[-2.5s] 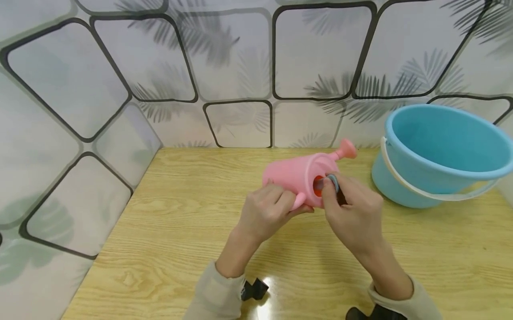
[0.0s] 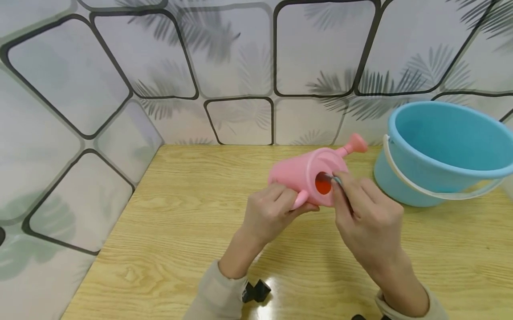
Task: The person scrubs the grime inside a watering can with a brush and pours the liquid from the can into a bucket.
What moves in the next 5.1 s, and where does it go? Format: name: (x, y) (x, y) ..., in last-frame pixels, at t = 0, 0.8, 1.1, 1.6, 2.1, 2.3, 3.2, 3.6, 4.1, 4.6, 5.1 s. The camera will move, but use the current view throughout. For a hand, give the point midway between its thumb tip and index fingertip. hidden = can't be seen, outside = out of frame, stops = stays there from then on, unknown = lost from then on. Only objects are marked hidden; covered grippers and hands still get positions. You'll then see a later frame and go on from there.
pink watering can: (306, 175) (301, 172) (300, 171) (297, 170) (296, 169) stops
blue scrub brush: (327, 178) (324, 177) (322, 184) (326, 177) (330, 178) (331, 177) (320, 184) (320, 178) (319, 180) (319, 180) (319, 185)
left hand: (306, 210) (298, 207) (296, 206) (293, 205) (291, 205) unknown
right hand: (333, 178) (338, 175) (336, 181) (348, 170) (349, 178) (351, 179) (325, 189) (330, 184) (329, 191) (329, 189) (329, 186)

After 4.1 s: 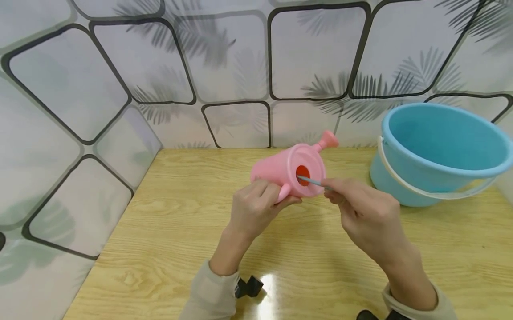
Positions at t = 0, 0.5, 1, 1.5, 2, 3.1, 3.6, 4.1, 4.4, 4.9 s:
pink watering can: (288, 171) (288, 171) (287, 170) (286, 169) (277, 167) (271, 161) (263, 159) (257, 156) stops
blue scrub brush: (312, 181) (312, 181) (312, 186) (317, 178) (326, 176) (347, 137) (340, 129) (328, 153) (331, 169) (337, 173)
right hand: (322, 192) (322, 190) (322, 187) (328, 181) (344, 174) (381, 153) (354, 157) (339, 169) (334, 178) (336, 185)

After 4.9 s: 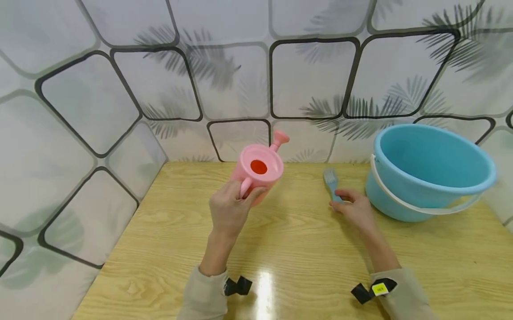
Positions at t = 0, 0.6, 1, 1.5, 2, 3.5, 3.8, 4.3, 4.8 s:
pink watering can: (257, 170) (258, 170) (260, 171) (259, 171) (270, 175) (355, 126) (365, 125) (376, 124) (378, 122)
blue scrub brush: (333, 186) (332, 190) (332, 189) (333, 190) (333, 192) (337, 196) stops
left hand: (253, 197) (254, 198) (255, 198) (255, 197) (265, 193) (350, 145) (364, 143) (374, 138) (377, 137)
right hand: (332, 197) (333, 202) (335, 204) (334, 203) (335, 206) (486, 171) unknown

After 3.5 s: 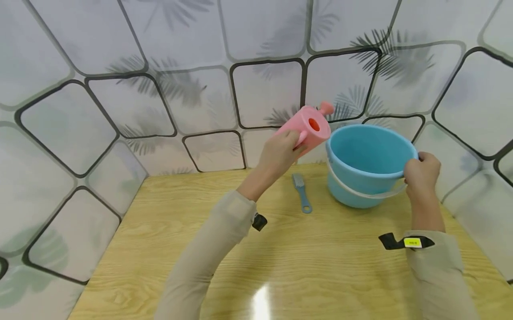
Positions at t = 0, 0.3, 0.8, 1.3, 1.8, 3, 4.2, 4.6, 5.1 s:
pink watering can: (303, 131) (312, 129) (322, 128) (323, 126) (323, 125) (336, 126) (348, 115) (351, 115) (358, 112)
left hand: (301, 147) (312, 145) (321, 140) (324, 139) (324, 138) (333, 142) (341, 134) (343, 134) (348, 132)

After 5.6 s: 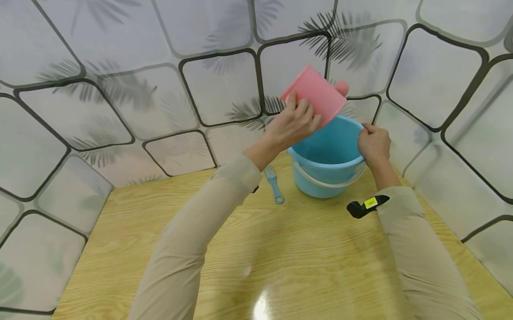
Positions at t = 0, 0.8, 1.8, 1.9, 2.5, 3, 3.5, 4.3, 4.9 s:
pink watering can: (314, 96) (325, 94) (333, 103) (333, 103) (334, 110) (328, 112) (330, 112) (330, 115) (323, 107)
left hand: (307, 118) (314, 116) (318, 122) (317, 122) (319, 126) (315, 129) (314, 128) (315, 133) (308, 128)

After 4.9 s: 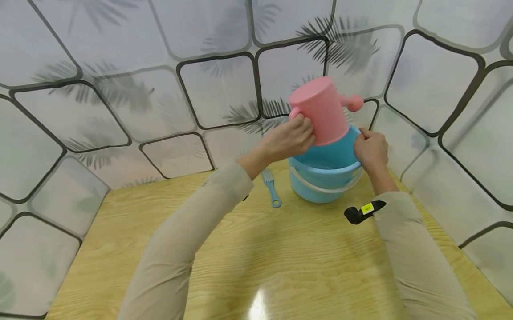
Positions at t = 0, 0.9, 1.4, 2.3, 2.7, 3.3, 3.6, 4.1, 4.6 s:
pink watering can: (321, 111) (324, 111) (324, 111) (326, 123) (325, 126) (314, 114) (303, 115) (297, 120) (268, 128)
left hand: (305, 132) (311, 134) (310, 137) (313, 142) (310, 141) (310, 140) (307, 137) (295, 137) (259, 139)

